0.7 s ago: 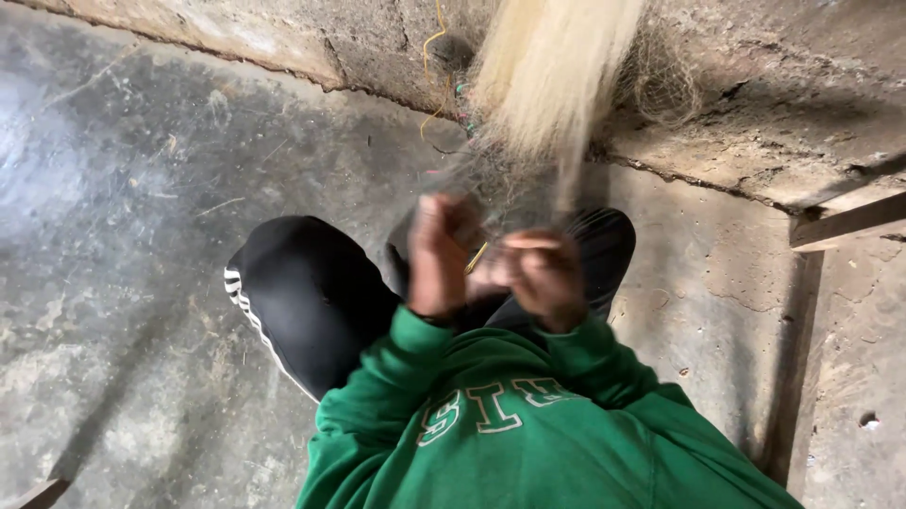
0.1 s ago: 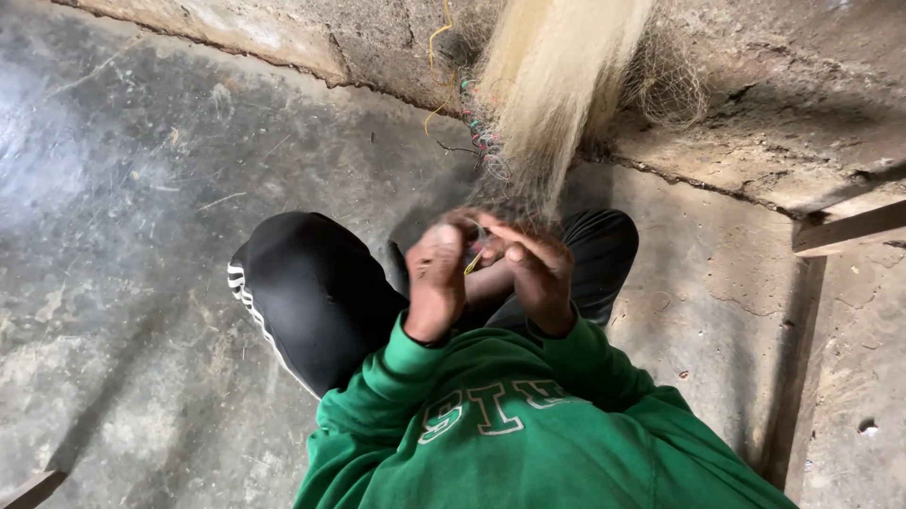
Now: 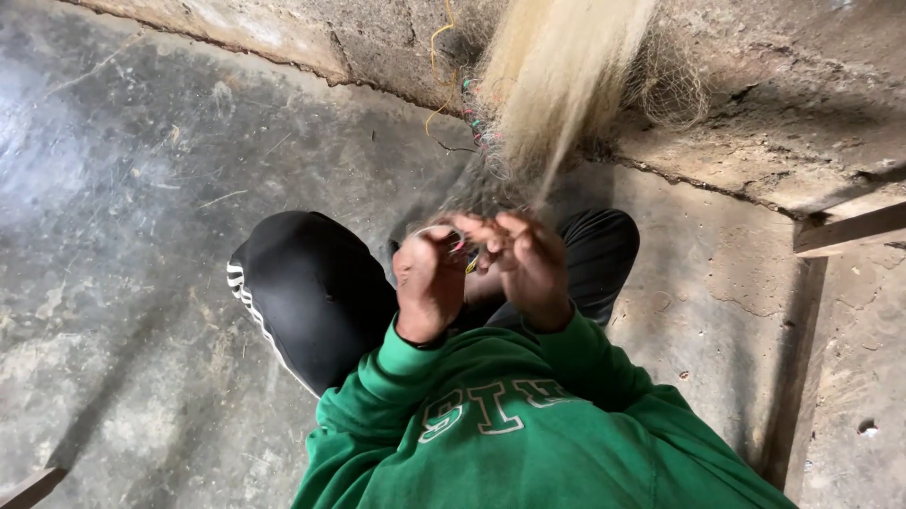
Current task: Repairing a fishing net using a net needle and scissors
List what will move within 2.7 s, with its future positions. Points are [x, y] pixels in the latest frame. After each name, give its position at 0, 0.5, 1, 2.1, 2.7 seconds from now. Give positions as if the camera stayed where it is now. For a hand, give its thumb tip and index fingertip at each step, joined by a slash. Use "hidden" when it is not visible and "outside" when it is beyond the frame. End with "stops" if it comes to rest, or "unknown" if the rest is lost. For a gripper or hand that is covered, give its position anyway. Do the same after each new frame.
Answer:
pale nylon fishing net: [549, 102] [542, 110] [548, 107] [543, 105] [541, 120]
left hand: [427, 241]/[452, 228] [372, 232]/[400, 218] [354, 202]/[382, 189] [417, 239]/[442, 225] [376, 225]/[398, 220]
right hand: [518, 244]/[493, 222] [530, 223]/[498, 175] [624, 238]/[617, 217] [562, 270]/[501, 207] [704, 199]/[685, 199]

